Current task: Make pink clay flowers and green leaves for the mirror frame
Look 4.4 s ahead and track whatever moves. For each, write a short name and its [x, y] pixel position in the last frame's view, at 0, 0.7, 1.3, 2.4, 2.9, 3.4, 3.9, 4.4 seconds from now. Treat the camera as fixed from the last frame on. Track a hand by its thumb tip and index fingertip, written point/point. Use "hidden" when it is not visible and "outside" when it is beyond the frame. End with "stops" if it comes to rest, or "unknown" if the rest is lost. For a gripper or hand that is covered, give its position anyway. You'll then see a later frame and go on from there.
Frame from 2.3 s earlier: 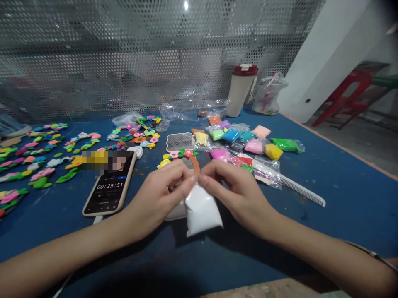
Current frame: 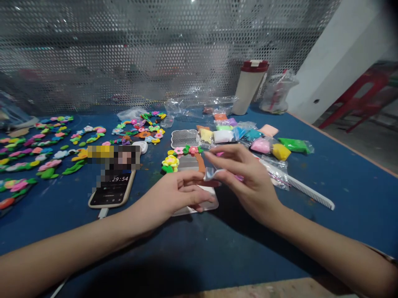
lump of white and pale blue clay: [210, 174] [212, 187] [207, 185] [213, 191] [208, 191] [216, 195] [212, 186] [212, 183]
left hand: [215, 193]/[219, 185] [219, 204]/[217, 215] [214, 197]/[212, 207] [222, 207]/[217, 218] [218, 208]/[213, 210] [221, 213]/[221, 216] [218, 198]/[219, 208] [223, 203]/[222, 190]
right hand: [215, 170]/[203, 158] [213, 164]/[209, 170] [203, 187]/[192, 192] [211, 176]/[197, 164] [202, 197]/[185, 170] [227, 159]/[215, 145] [205, 187]/[194, 187] [203, 196]/[193, 159]

